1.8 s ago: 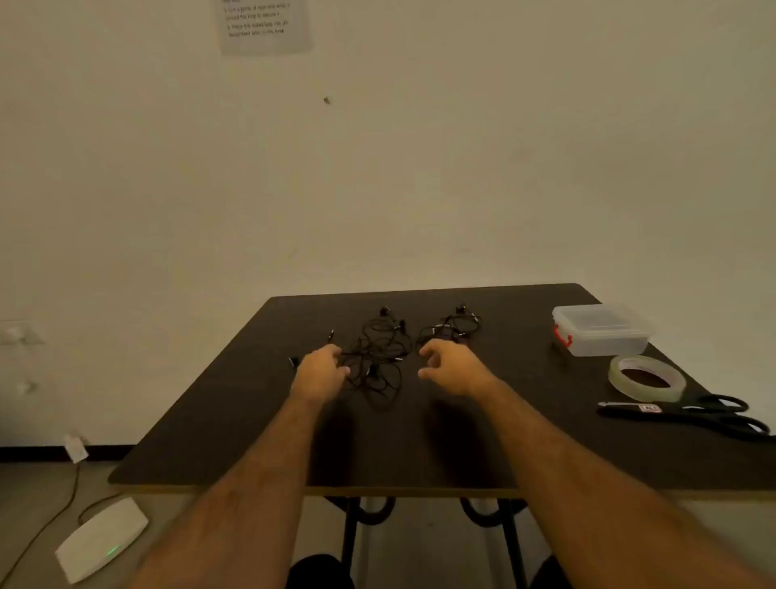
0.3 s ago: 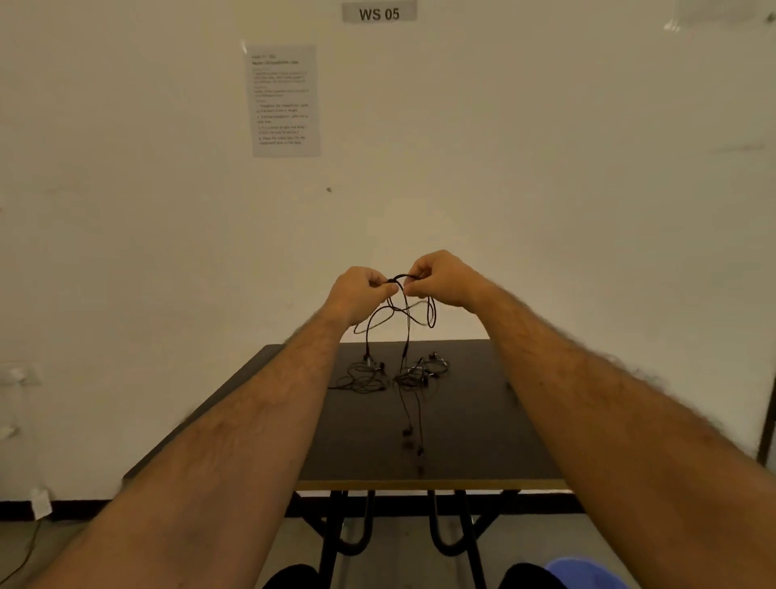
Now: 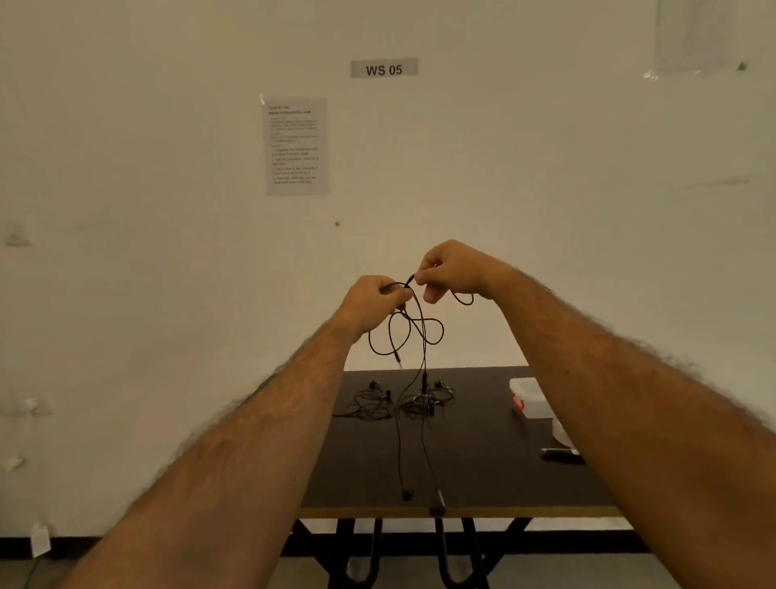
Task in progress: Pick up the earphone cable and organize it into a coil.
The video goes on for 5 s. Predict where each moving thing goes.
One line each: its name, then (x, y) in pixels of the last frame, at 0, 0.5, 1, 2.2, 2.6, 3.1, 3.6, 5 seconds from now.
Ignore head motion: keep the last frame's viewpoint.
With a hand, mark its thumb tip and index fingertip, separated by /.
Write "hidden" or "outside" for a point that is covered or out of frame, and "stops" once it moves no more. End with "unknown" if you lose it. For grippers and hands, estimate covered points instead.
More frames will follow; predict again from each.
black wired earphones: (412, 325) (401, 309) (412, 354) (436, 333) (429, 280) (421, 332) (440, 280) (425, 345)
left hand: (410, 290)/(404, 300) (366, 278)/(379, 291) (354, 281)/(365, 285) (437, 285)/(432, 302) (398, 298)/(393, 314) (431, 285)/(428, 297) (389, 327)/(386, 346) (427, 293)/(422, 313)
right hand: (418, 278)/(421, 284) (435, 254)/(439, 264) (471, 316)/(480, 316) (426, 300)/(422, 299) (469, 255)/(469, 264) (422, 294)/(421, 285) (496, 235)/(495, 254) (432, 295)/(432, 283)

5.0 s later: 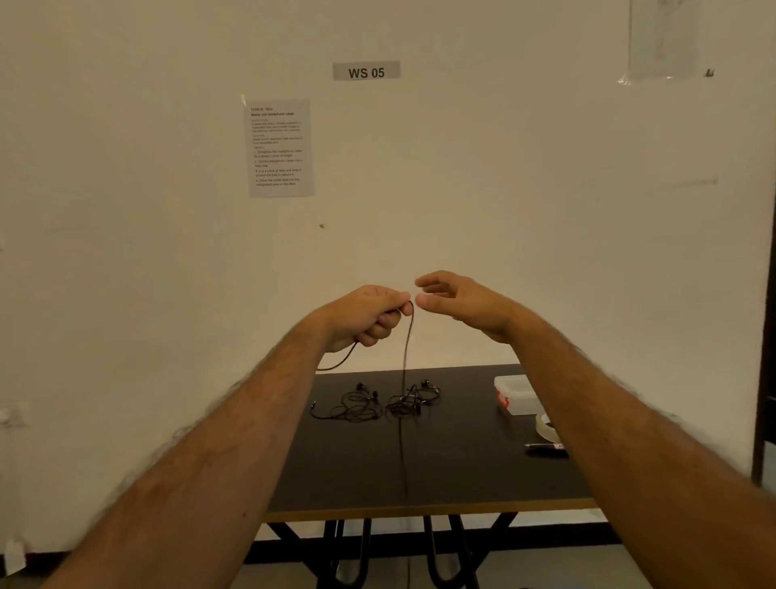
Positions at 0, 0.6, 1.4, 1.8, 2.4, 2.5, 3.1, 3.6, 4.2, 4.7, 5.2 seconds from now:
black wired earphones: (406, 346) (480, 332) (459, 338) (466, 380) (401, 366) (397, 365) (422, 338) (433, 363) (397, 384) (423, 354) (450, 378)
left hand: (407, 295)/(403, 314) (410, 304)/(425, 341) (441, 317)/(452, 353) (442, 289)/(449, 330) (399, 270)/(410, 303) (403, 280)/(410, 311) (415, 314)/(418, 358) (445, 338)/(439, 363) (399, 314)/(411, 339) (424, 325)/(429, 361) (432, 317)/(431, 351)
right hand: (413, 296)/(413, 285) (430, 278)/(427, 284) (434, 264)/(432, 269) (431, 315)/(432, 325) (405, 379)/(395, 391) (402, 383)/(395, 393) (426, 332)/(427, 332) (427, 353)/(420, 357) (406, 420)/(396, 417) (432, 346)/(429, 349) (429, 331)/(423, 336)

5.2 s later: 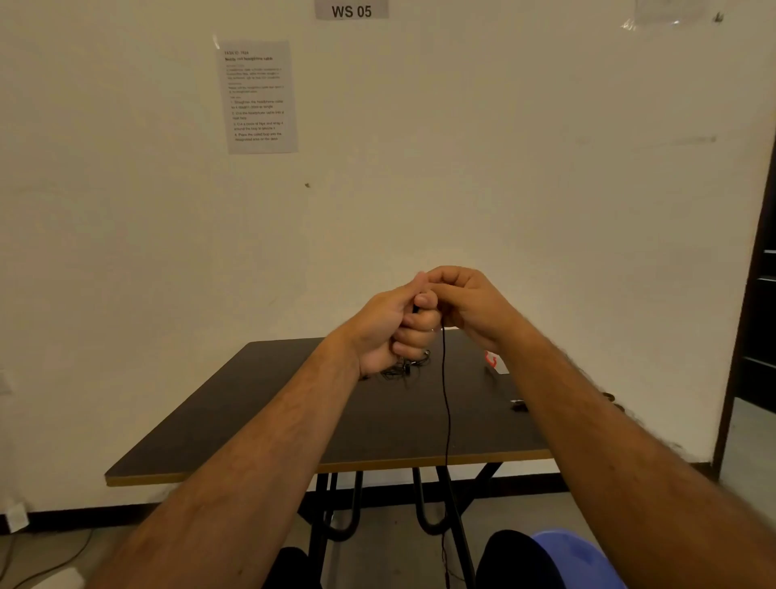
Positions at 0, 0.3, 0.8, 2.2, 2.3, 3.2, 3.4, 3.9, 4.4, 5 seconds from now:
black wired earphones: (439, 334) (401, 300) (394, 328) (391, 336) (396, 326) (421, 325) (411, 315) (397, 325) (409, 321) (413, 312)
left hand: (422, 273)/(420, 306) (405, 252)/(408, 280) (390, 266)/(405, 293) (395, 263)/(408, 287) (400, 274)/(411, 300) (431, 276)/(430, 303) (415, 266)/(420, 290) (402, 260)/(412, 290) (412, 286)/(418, 329) (421, 268)/(422, 304)
right hand: (418, 288)/(411, 292) (400, 332)/(398, 346) (402, 349)/(396, 351) (391, 359)/(380, 356) (398, 350)/(391, 353) (420, 303)/(415, 309) (409, 322)/(407, 335) (400, 346)/(394, 362) (428, 294)/(424, 295) (417, 291)/(411, 293)

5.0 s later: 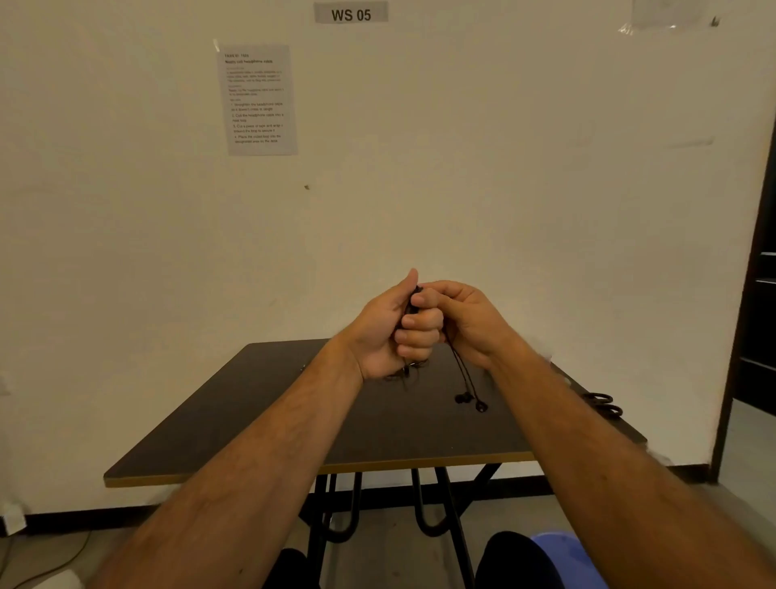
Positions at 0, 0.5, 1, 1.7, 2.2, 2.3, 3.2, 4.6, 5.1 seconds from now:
black wired earphones: (412, 313) (392, 308) (389, 302) (402, 341) (404, 356) (403, 354) (412, 358) (405, 409) (404, 408)
left hand: (420, 269)/(421, 305) (379, 253)/(415, 273) (410, 287)/(417, 331) (391, 292)/(414, 350) (412, 305)/(424, 349) (416, 308)/(414, 355) (428, 310)/(421, 356) (389, 369)/(402, 392) (400, 386)/(401, 398)
right hand: (417, 292)/(411, 294) (403, 335)/(397, 351) (407, 352)/(406, 360) (409, 342)/(403, 314) (404, 339)/(408, 332) (406, 344)/(406, 323) (405, 348)/(413, 336) (401, 390)/(404, 390) (401, 396)/(407, 393)

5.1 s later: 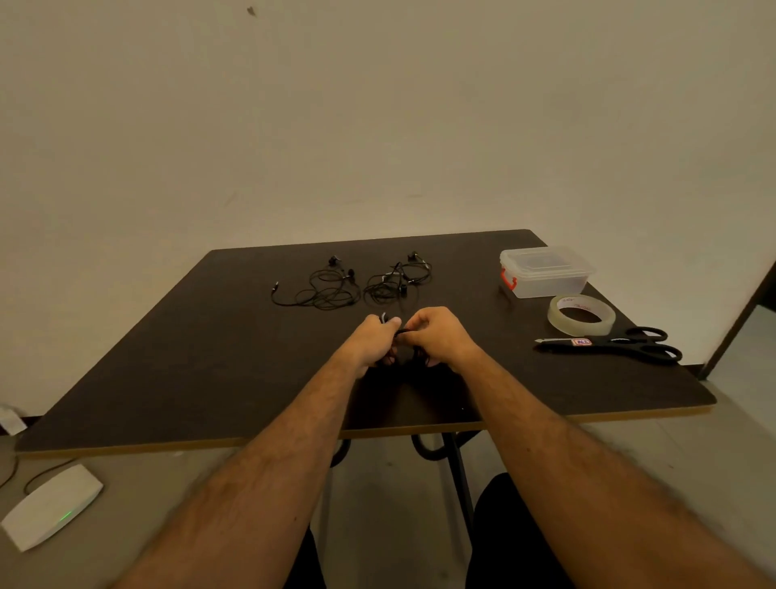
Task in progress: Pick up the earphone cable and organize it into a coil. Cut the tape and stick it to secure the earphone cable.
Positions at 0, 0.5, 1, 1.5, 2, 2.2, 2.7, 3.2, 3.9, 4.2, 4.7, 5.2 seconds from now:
black wired earphones: (400, 345) (393, 349) (394, 356) (391, 357) (393, 358) stops
black scissors: (612, 345) (612, 345) (612, 345) (612, 345) (612, 345) (612, 345) (612, 345) (612, 345) (612, 345) (612, 345) (599, 344) (594, 349)
left hand: (395, 321)/(396, 334) (392, 334)/(390, 344) (386, 342)/(383, 327) (392, 342)/(370, 335) (380, 355)/(369, 337) (382, 354)/(369, 337) (384, 337)/(368, 331) (385, 328)/(373, 327) (420, 297)/(415, 300) (499, 298)/(495, 297) (549, 325)/(541, 309) (570, 333)/(556, 317)
right hand: (397, 335)/(404, 331) (398, 337)/(404, 334) (401, 342)/(406, 339) (400, 342)/(404, 342) (401, 342)/(407, 341) (397, 345)/(406, 346) (422, 330)/(421, 340) (417, 330)/(418, 335) (458, 315)/(455, 314) (602, 311)/(594, 306) (648, 347)/(628, 335) (645, 348)/(615, 331)

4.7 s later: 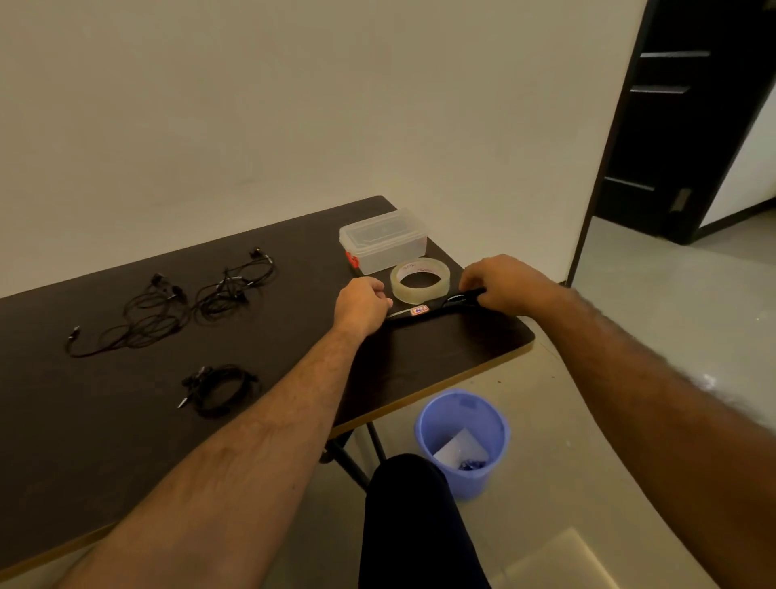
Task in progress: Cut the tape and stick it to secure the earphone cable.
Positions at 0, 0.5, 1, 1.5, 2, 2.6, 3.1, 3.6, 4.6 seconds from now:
black scissors: (446, 302) (446, 307) (473, 309) (417, 256) (397, 272) (379, 262) (363, 272) (362, 280) (371, 233)
roll of clear tape: (420, 281) (420, 281) (420, 281) (418, 284) (410, 287) (394, 287) (375, 292) (366, 292) (370, 299)
left hand: (389, 300)/(381, 284) (410, 302)/(398, 288) (408, 298)/(398, 293) (406, 300)/(400, 290) (405, 301)/(403, 294) (398, 309)/(394, 308) (348, 280)/(362, 286) (348, 277)/(362, 284) (341, 288)/(346, 294)
right hand: (479, 298)/(462, 291) (477, 300)/(452, 288) (512, 305)/(479, 295) (436, 287)/(430, 256) (424, 290)/(416, 266) (406, 286)/(400, 263) (386, 304)/(382, 274) (382, 309)/(376, 282) (374, 282)/(389, 252)

